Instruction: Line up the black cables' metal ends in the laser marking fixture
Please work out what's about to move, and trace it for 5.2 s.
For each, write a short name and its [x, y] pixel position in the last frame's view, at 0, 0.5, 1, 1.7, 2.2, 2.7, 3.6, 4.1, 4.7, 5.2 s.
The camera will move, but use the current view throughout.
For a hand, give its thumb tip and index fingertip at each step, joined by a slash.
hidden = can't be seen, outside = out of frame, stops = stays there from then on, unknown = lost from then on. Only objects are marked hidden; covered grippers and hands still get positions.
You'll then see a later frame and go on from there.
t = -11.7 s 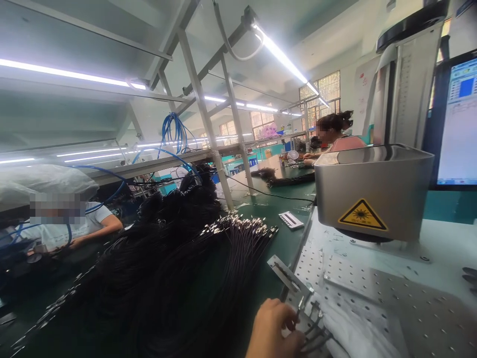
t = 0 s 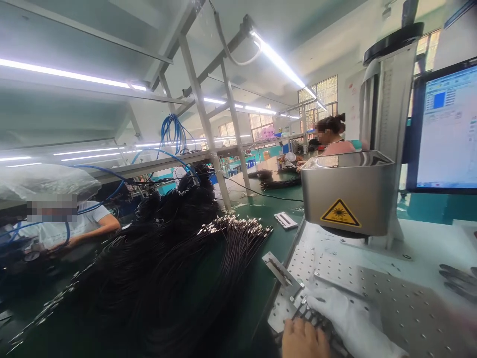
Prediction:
bunch of black cables with metal ends: [316, 320] [317, 318] [312, 319] [312, 321] [312, 315] [312, 312] [304, 314] [313, 314] stops

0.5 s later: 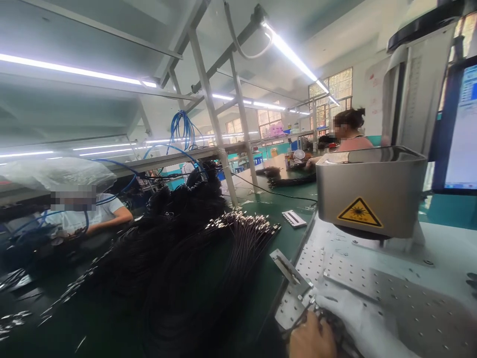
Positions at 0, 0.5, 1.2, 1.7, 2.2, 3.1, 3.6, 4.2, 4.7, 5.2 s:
bunch of black cables with metal ends: [325, 317] [320, 318] [320, 320] [320, 314] [320, 311] [312, 313] [321, 313] stops

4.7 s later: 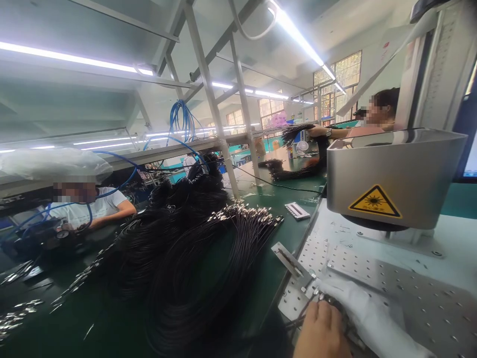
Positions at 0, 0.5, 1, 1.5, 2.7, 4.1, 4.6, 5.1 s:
left hand: [338, 320]/[335, 316] [328, 313]/[329, 317] [319, 316]/[324, 323] [310, 304]/[312, 308] [315, 314]/[314, 312] [305, 303]/[306, 307] unknown
right hand: [335, 299]/[314, 285] [334, 296]/[317, 282] [333, 298]/[315, 285] [333, 296]/[314, 279] [336, 296]/[318, 281] [333, 295]/[311, 293] [334, 298]/[314, 288] [321, 277]/[320, 281]

